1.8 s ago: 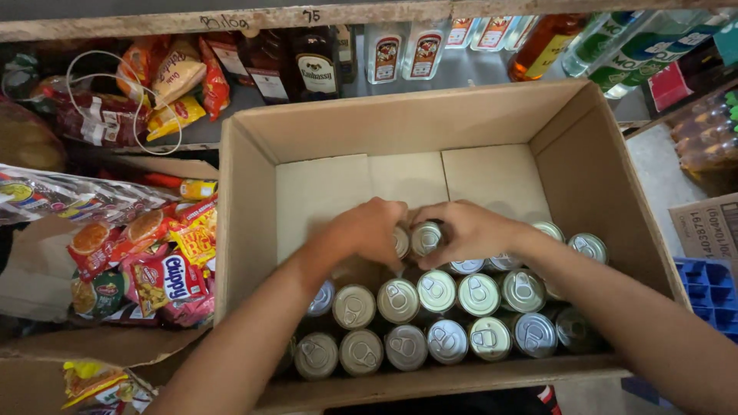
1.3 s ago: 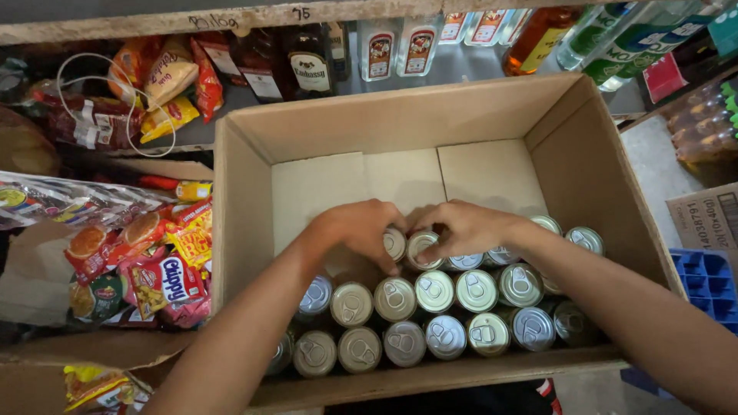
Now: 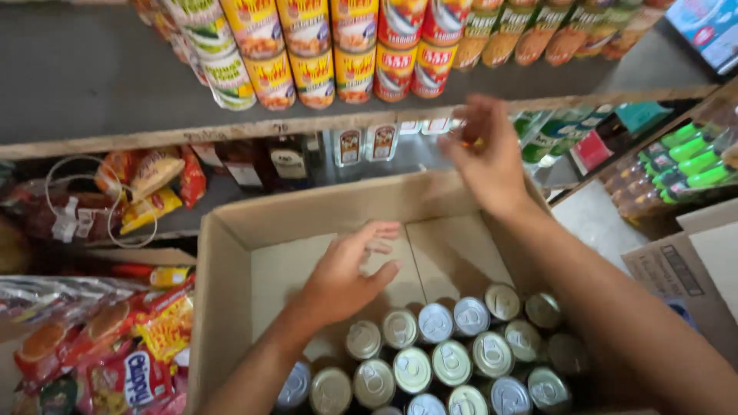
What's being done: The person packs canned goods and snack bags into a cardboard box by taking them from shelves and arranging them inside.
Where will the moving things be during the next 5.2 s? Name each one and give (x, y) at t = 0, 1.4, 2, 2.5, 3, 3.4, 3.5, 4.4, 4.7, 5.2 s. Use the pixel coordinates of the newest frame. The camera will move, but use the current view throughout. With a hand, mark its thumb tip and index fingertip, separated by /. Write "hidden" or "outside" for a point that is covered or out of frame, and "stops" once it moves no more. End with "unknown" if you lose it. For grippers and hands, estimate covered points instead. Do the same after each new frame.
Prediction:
red and yellow 555 can: (445, 20) (361, 266) (323, 336) (324, 345) (319, 355) stops
red and yellow 555 can: (432, 69) (319, 322) (303, 334) (288, 343) (277, 353) stops
red and yellow 555 can: (400, 21) (400, 21) (400, 21) (400, 21) (400, 21) (408, 5) (401, 7) (307, 242) (314, 266) (301, 293)
red and yellow 555 can: (394, 73) (394, 73) (394, 73) (394, 73) (394, 73) (395, 79) (389, 79) (286, 297) hidden hidden
left hand: (399, 269)/(398, 228) (325, 308)/(325, 277) (299, 353)/(298, 331) (311, 348)/(316, 333) (336, 253)/(332, 229) (333, 239)/(331, 224) (329, 237)/(328, 221) (305, 271)/(298, 218) (274, 294)/(275, 277) (287, 302)/(287, 286)
right hand: (443, 145)/(467, 106) (352, 290)/(365, 240) (325, 357)/(323, 307) (329, 346)/(328, 331) (391, 188)/(408, 152) (393, 54)/(422, 13) (390, 55)/(408, 21) (311, 257)/(321, 212) (315, 281)/(326, 236) (309, 307)/(306, 265)

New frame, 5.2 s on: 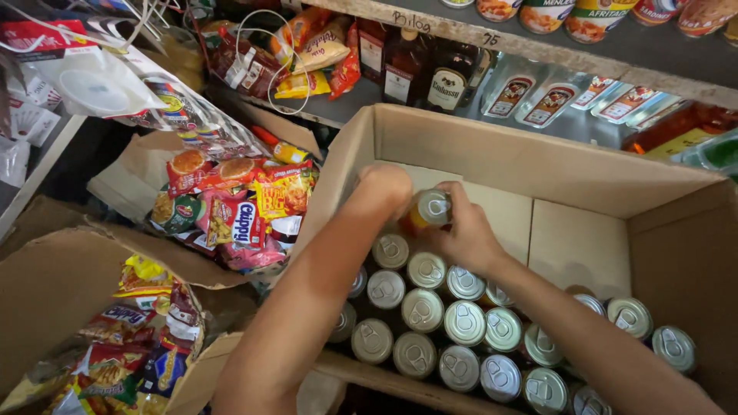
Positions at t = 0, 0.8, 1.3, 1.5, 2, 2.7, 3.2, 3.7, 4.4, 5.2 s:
red and yellow 555 can: (428, 211) (397, 212) hidden hidden hidden hidden hidden hidden hidden (358, 231)
yellow Wow Ulam can: outside outside outside outside (675, 11) (480, 203) (430, 235) (422, 235) stops
yellow Wow Ulam can: (596, 18) (596, 18) (596, 18) (596, 2) (567, 92) (406, 220) (397, 230) (393, 217) stops
yellow Wow Ulam can: outside outside outside outside outside outside outside outside outside (562, 211)
yellow Wow Ulam can: (544, 15) (544, 15) (544, 15) (544, 15) (544, 15) (544, 15) (544, 15) (544, 15) outside (486, 216)
left hand: (391, 215)/(394, 201) (403, 186)/(397, 173) (437, 166)/(438, 138) (444, 160)/(448, 140) (501, 178)/(498, 88) (414, 215)/(424, 197) (400, 215)/(405, 202) (433, 185)/(437, 167) (478, 162)/(480, 111) (483, 247)/(496, 205)
right hand: (421, 228)/(435, 189) (382, 226)/(375, 196) (583, 22)/outside outside (586, 79)/(615, 43) (458, 229)/(464, 200) (431, 258)/(425, 230) (492, 161)/(497, 116) outside (533, 234)/(576, 177)

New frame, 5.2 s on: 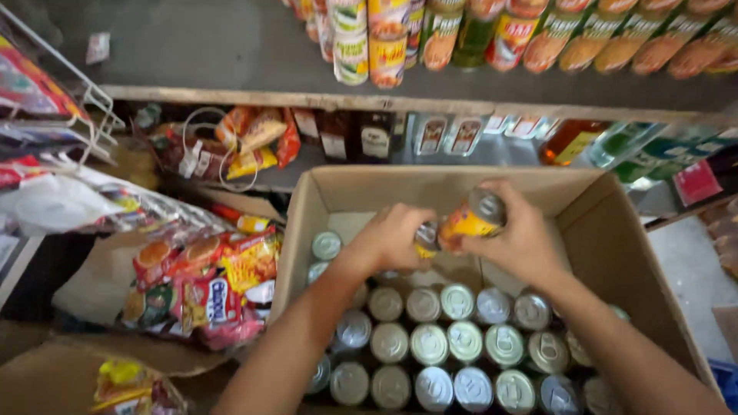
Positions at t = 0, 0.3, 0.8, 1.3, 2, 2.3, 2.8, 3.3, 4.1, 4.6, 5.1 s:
yellow Wow Ulam can: (470, 221) (483, 217) (453, 256) (450, 267) (463, 264) stops
yellow Wow Ulam can: (426, 239) (433, 245) (424, 262) (424, 266) stops
yellow Wow Ulam can: (389, 17) (389, 17) (389, 17) (389, 17) (389, 17) outside (468, 161) (610, 202) (523, 270) (530, 279) hidden
yellow Wow Ulam can: (387, 62) (387, 62) (387, 62) (387, 62) (387, 62) (385, 61) (448, 205) (520, 227) (519, 265) stops
left hand: (428, 265)/(431, 228) (436, 271)/(440, 238) (424, 282)/(431, 256) (439, 282)/(436, 267) (435, 206)/(432, 195) (428, 200)/(426, 189) (464, 221)/(432, 156) (498, 259)/(499, 202) (483, 288)/(500, 257) (479, 264)/(482, 218) (391, 156)/(369, 128)
right hand: (460, 244)/(479, 192) (471, 237)/(497, 188) (443, 277)/(452, 243) (444, 272)/(440, 262) (387, 57)/(421, 23) (373, 32)/(404, 11) (453, 201)/(463, 160) (589, 214)/(636, 172) (531, 296)/(500, 253) (526, 295)/(497, 256) (360, 67)/(394, 22)

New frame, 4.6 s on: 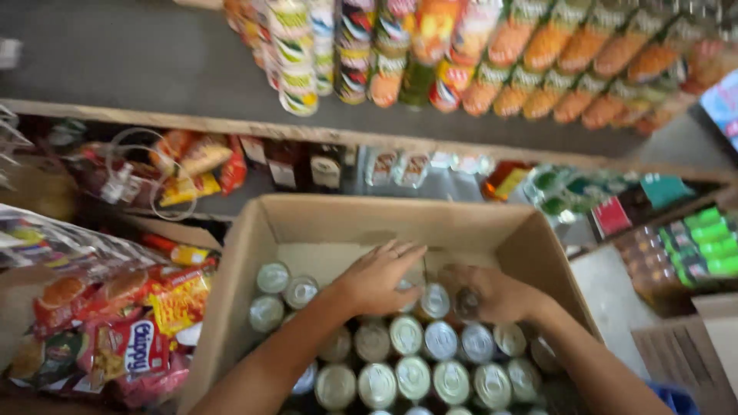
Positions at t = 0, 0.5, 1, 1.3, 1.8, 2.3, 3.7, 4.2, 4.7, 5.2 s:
yellow Wow Ulam can: (466, 302) hidden hidden hidden (411, 320) stops
white and green Young's Town can: (293, 40) (293, 40) (287, 25) (339, 128) (519, 230) (503, 296) (454, 325) (466, 320) stops
white and green Young's Town can: (297, 91) (297, 91) (292, 89) (328, 187) (425, 263) (487, 255) (423, 316) (440, 324) stops
left hand: (418, 291)/(419, 245) (328, 186)/(306, 159) (324, 191)/(294, 158) (360, 213)/(296, 155) (449, 291)/(433, 238) (508, 279)/(506, 235) (437, 309)/(445, 306) (428, 304)/(426, 304) (424, 302)/(408, 299) (544, 215)/(549, 183)
right hand: (463, 318)/(435, 281) (294, 99)/(327, 58) (266, 57)/(297, 30) (318, 172)/(335, 134) (506, 254)/(547, 194) (529, 315)/(510, 276) (474, 323)/(456, 300) (471, 308)/(457, 298) (476, 305)/(464, 285) (664, 138)/(689, 121)

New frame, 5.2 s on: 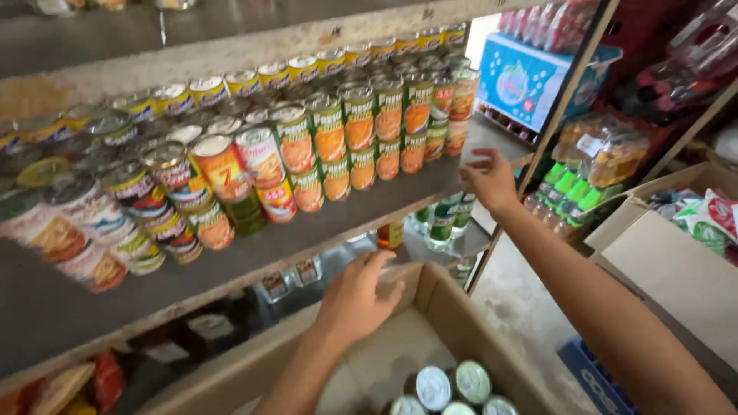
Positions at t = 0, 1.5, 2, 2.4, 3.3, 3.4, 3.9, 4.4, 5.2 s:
white and red tuna can: (464, 95) (427, 287) hidden hidden (450, 341) stops
white and red tuna can: (455, 137) (391, 331) (404, 352) (412, 347) (417, 342) stops
green 555 can: (442, 99) hidden hidden hidden (436, 99) (443, 97) (498, 106) (404, 282) (421, 312)
green-label food can: (435, 142) (435, 142) (435, 142) (435, 142) (430, 146) (437, 142) (470, 164) (391, 324) (391, 321)
left hand: (401, 286)/(391, 256) (410, 350)/(385, 303) (406, 374)/(409, 337) (400, 370)/(408, 339) (399, 362)/(400, 345) (399, 358)/(401, 343) (393, 332)/(384, 307) (410, 332)/(383, 295) (403, 341)/(378, 309)
right hand: (463, 172)/(471, 154) (416, 318)/(421, 265) (441, 353)/(427, 340) (442, 338)/(426, 325) (430, 125)/(442, 88) (430, 126)/(440, 91) (483, 144)/(496, 110) (398, 323)/(400, 267) (438, 318)/(421, 288)

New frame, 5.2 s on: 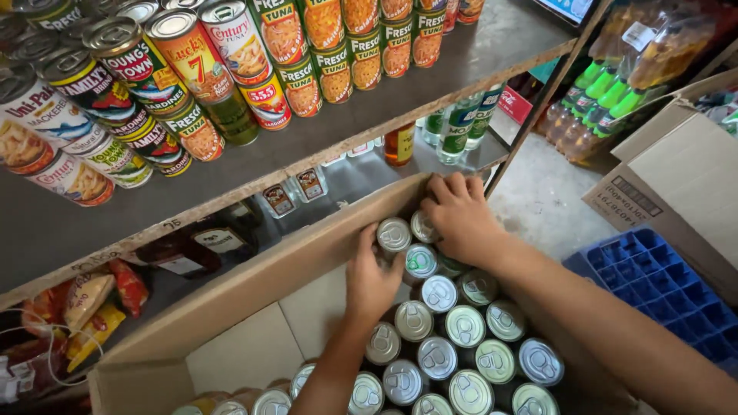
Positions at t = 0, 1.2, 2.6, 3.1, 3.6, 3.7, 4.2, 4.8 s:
green Fresca tuna can: hidden outside (378, 267) (382, 288) (381, 294) (382, 295) (392, 285) (392, 285)
green Fresca tuna can: (427, 40) (432, 47) (334, 299) (350, 309) (357, 309) stops
left hand: (405, 255)/(380, 223) (379, 236)/(378, 223) (348, 316)/(336, 277) (355, 330)/(360, 294) (352, 313)/(359, 281) (352, 315)/(358, 284) (349, 306)/(356, 284) (339, 285)/(349, 258)
right hand: (442, 232)/(425, 201) (427, 21)/outside (373, 293)/(363, 243) (382, 310)/(366, 287) (386, 317)/(367, 287) (385, 316)/(366, 287) (404, 138)/(404, 110) (396, 31)/(414, 1)

